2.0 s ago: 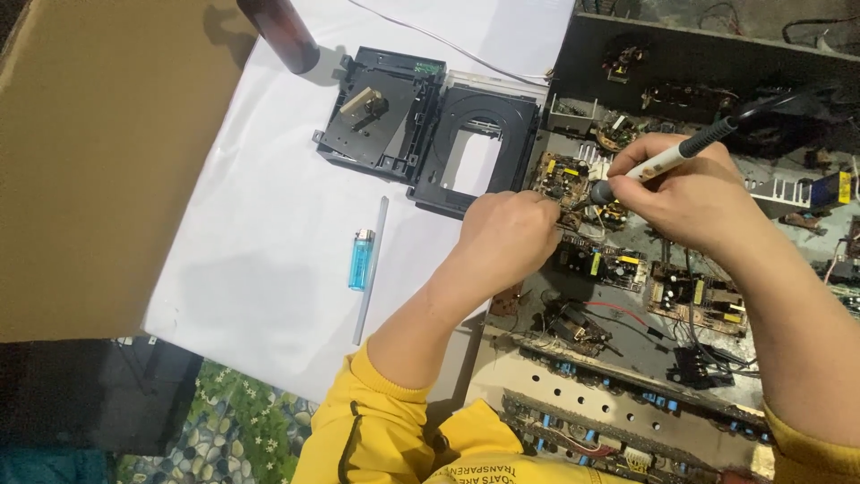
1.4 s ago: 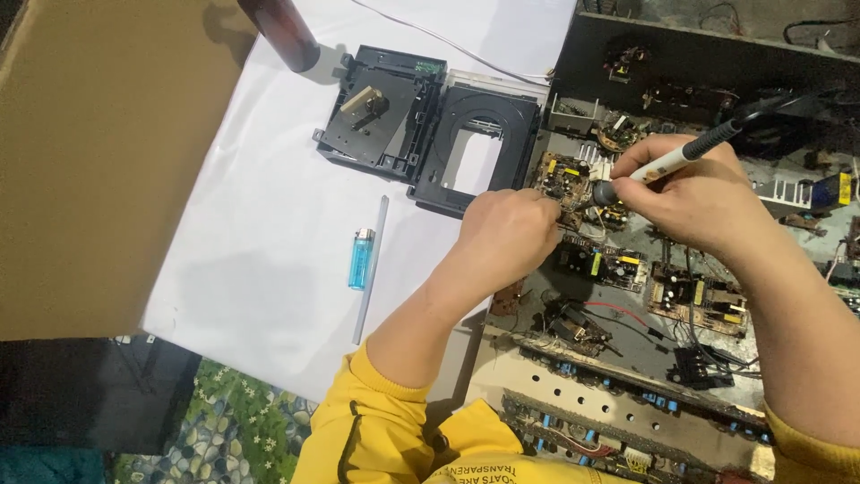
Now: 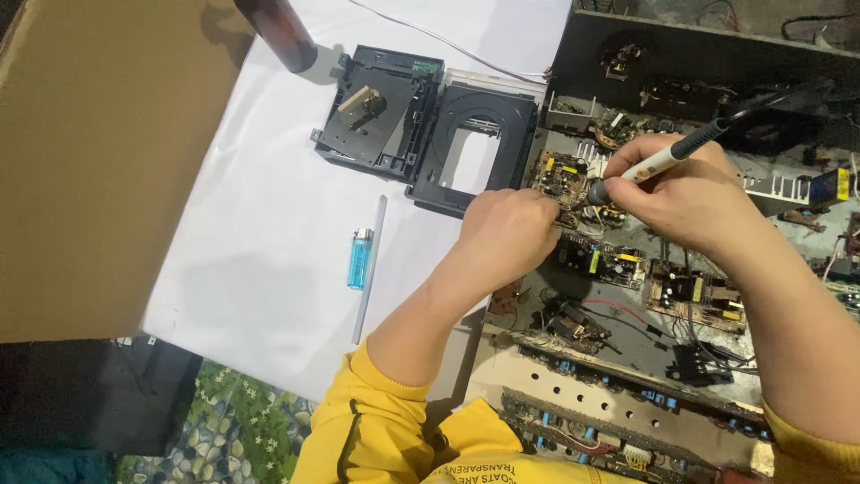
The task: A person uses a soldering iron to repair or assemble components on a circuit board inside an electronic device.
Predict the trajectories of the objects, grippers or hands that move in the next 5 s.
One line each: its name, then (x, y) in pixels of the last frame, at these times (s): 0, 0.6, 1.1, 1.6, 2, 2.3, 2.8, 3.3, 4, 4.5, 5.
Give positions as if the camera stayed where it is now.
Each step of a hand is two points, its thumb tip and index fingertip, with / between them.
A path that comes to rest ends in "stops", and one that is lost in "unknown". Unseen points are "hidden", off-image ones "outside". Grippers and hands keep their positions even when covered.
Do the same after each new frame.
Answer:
white and grey soldering iron: (653, 165) (654, 164) (661, 165) (740, 154) (699, 241) (678, 250) (666, 252) (668, 251) (665, 249) (665, 251) (736, 239)
small yellow-handled tool: hidden (543, 239) (539, 235) (510, 220) hidden hidden hidden hidden hidden hidden hidden
left hand: (542, 221)/(530, 235) (530, 238)/(518, 252) (529, 234)/(521, 246) (510, 219)/(512, 222) (483, 229)/(487, 246) (475, 234)/(491, 242) (475, 237)/(488, 244) (475, 236)/(488, 242) (473, 237)/(488, 240) (477, 245)/(489, 257) (504, 242)/(518, 260)
right hand: (615, 185)/(608, 191) (615, 185)/(606, 192) (617, 187)/(611, 189) (689, 163)/(692, 154) (632, 244)/(640, 237) (616, 240)/(627, 240) (609, 245)/(618, 244) (612, 244)/(620, 243) (610, 243)/(619, 242) (609, 245)/(617, 243) (664, 224)/(678, 225)

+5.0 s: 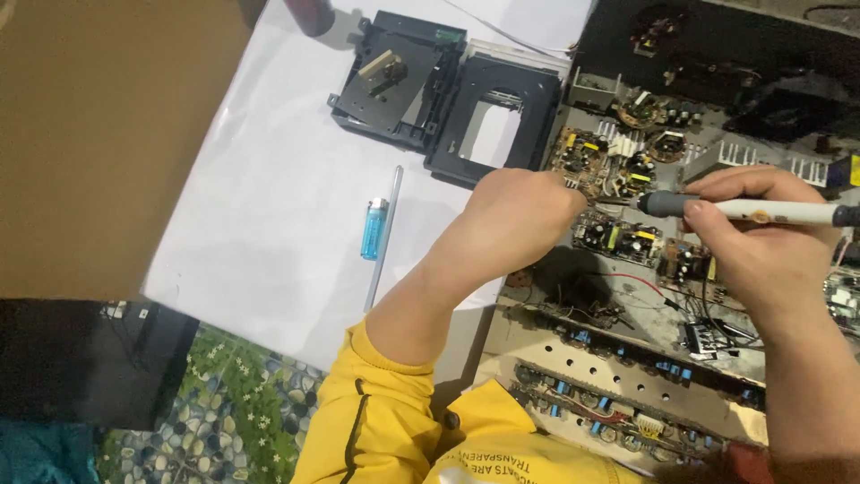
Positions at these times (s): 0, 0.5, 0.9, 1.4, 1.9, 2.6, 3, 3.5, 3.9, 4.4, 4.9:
white and grey soldering iron: (762, 211) (751, 244) (738, 246) (730, 246) (727, 245) (728, 246) (732, 246) (734, 246) (731, 245) (744, 244) (739, 243)
left hand: (526, 211)/(539, 229) (538, 208)/(531, 230) (546, 226)/(556, 225) (550, 231)/(565, 229) (551, 232)/(561, 231) (551, 229)/(559, 232) (548, 230)/(560, 229) (556, 233)/(555, 238) (550, 233)/(548, 246) (554, 230)/(552, 243) (559, 230)/(561, 236)
right hand: (689, 196)/(703, 197) (687, 235)/(695, 229) (680, 231)/(688, 228) (675, 232)/(681, 232) (673, 232)/(679, 232) (671, 233)/(678, 236) (676, 233)/(684, 231) (678, 231)/(685, 232) (675, 232)/(681, 231) (684, 226)/(693, 226) (682, 230)/(690, 228)

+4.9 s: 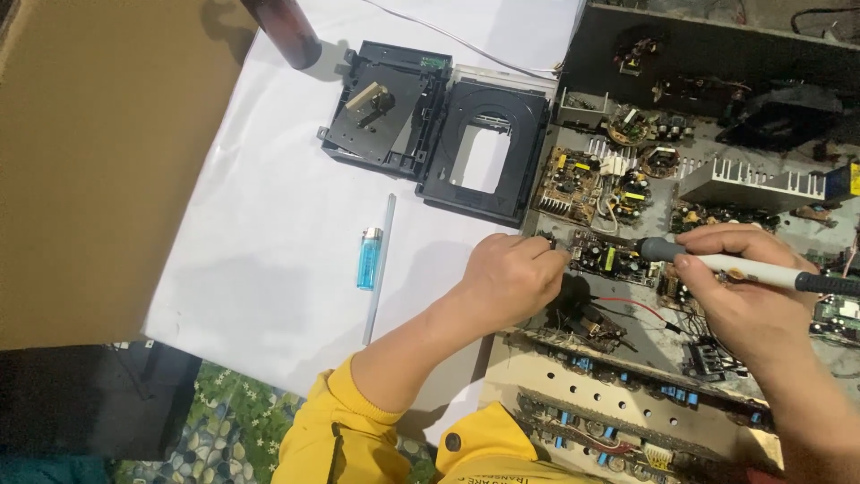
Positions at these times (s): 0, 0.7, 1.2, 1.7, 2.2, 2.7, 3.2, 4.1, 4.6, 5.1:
white and grey soldering iron: (738, 266) (729, 266) (743, 268) (735, 272) (728, 270) (774, 266) (760, 260) (753, 268) stops
small yellow-handled tool: hidden hidden hidden hidden hidden (567, 257) (577, 248) (593, 231) (598, 233) hidden
left hand: (553, 258)/(555, 264) (552, 256)/(552, 263) (558, 258)/(561, 260) (558, 261)/(563, 262) (558, 259)/(555, 268) (562, 250)/(566, 252) (595, 216)/(629, 229) (575, 212)/(609, 215) (578, 217)/(609, 221) (573, 221)/(610, 223)
right hand: (679, 253)/(686, 251) (673, 255)/(681, 253) (680, 248)/(690, 252) (675, 254)/(682, 257) (676, 254)/(682, 257) (707, 247)/(718, 244) (711, 252)/(712, 250) (697, 256)/(703, 257) stops

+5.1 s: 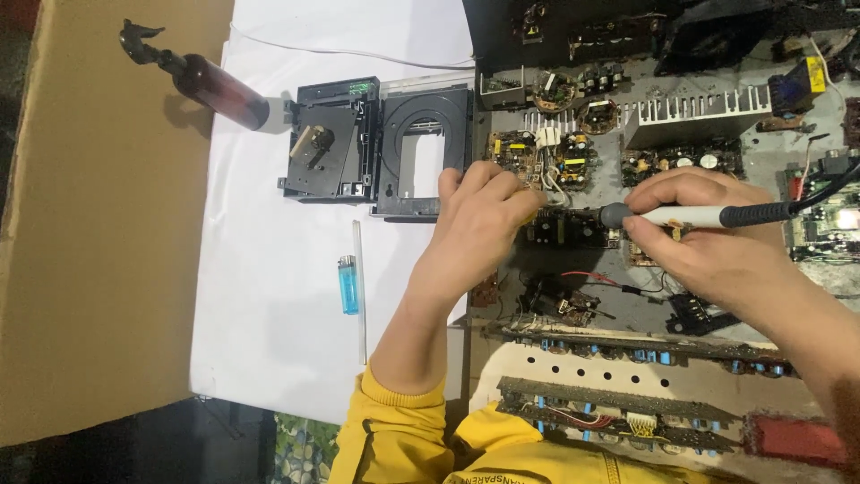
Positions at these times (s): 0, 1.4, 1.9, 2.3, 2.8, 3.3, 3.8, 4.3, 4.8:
white and grey soldering iron: (681, 215) (686, 215) (685, 217) (710, 215) (694, 222) (697, 220) (717, 219) (736, 198) (734, 202)
left hand: (500, 209)/(536, 202) (535, 210)/(534, 228) (535, 209)/(530, 233) (532, 235)/(516, 266) (545, 252)/(547, 276) (542, 261)/(542, 282) (525, 265)/(535, 278) (529, 193)/(539, 204) (528, 200)/(523, 214)
right hand: (625, 218)/(634, 216) (630, 215)/(637, 216) (629, 217)/(636, 217) (648, 211)/(654, 211) (633, 220)/(642, 219) (636, 219)/(642, 219) (648, 217)/(660, 217) (670, 190)/(677, 196) (665, 194)/(674, 199)

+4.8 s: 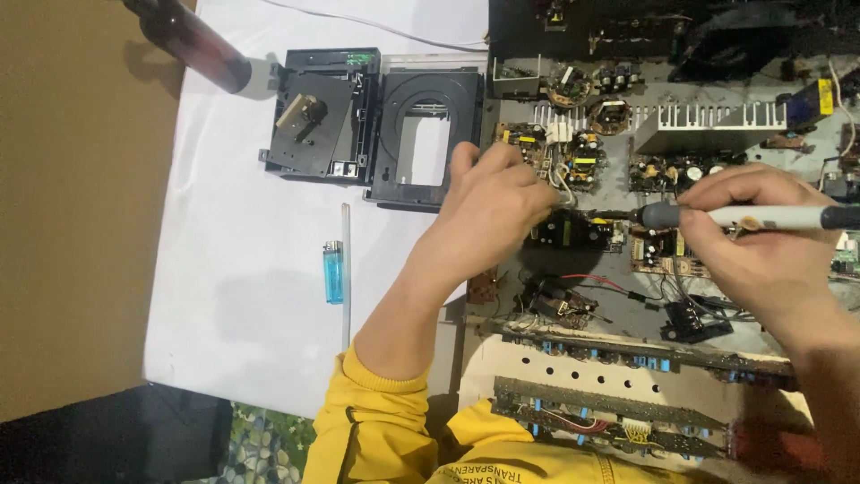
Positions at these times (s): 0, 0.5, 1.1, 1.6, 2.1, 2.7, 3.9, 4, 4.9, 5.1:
white and grey soldering iron: (754, 216) (718, 233) (775, 223) (777, 282) (739, 287) (741, 294) (733, 303) stops
small yellow-handled tool: hidden hidden (558, 230) (553, 271) (548, 311) (576, 305) stops
left hand: (544, 197)/(537, 211) (546, 198)/(538, 216) (562, 217)/(556, 218) (536, 266)/(552, 281) (539, 293)/(557, 296) (560, 287)/(584, 288) (569, 285)/(583, 284) stops
right hand: (683, 203)/(692, 208) (658, 221)/(665, 224) (695, 211)/(706, 213) (711, 274)/(717, 267) (685, 280)/(688, 268) (686, 289)/(688, 273) (685, 301)/(674, 279) stops

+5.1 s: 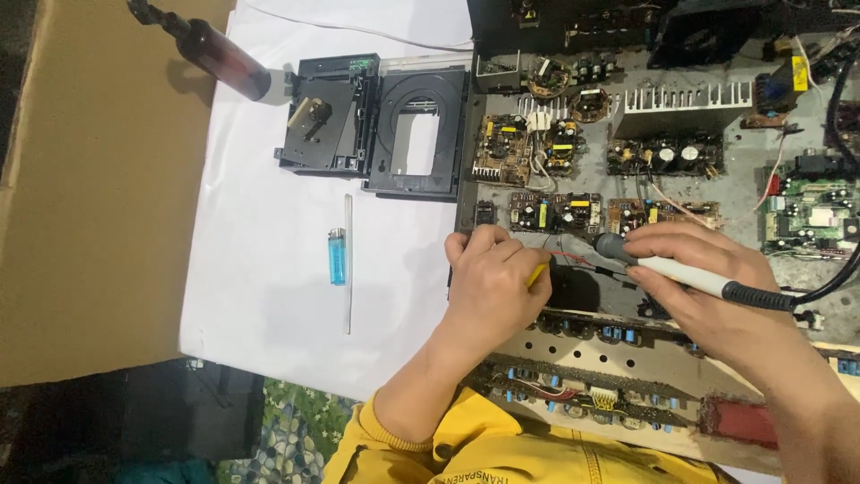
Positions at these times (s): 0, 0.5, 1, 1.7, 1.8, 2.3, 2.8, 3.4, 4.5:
white and grey soldering iron: (679, 272) (685, 270) (679, 273) (677, 277) (674, 277) (673, 276) (733, 261) (711, 263) (700, 262)
left hand: (534, 259)/(542, 262) (536, 260)/(539, 265) (524, 263)/(526, 271) (524, 266)/(529, 273) (524, 267)/(528, 274) (527, 268)/(526, 275) (531, 269)/(533, 273) (547, 261)/(553, 264) (541, 263)/(548, 273)
right hand: (633, 270)/(624, 249) (638, 265)/(635, 249) (629, 270)/(625, 256) (654, 285)/(640, 254) (636, 279)/(626, 257) (630, 278)/(621, 259) (665, 250)/(676, 241) (656, 252)/(665, 248) (645, 255)/(655, 245)

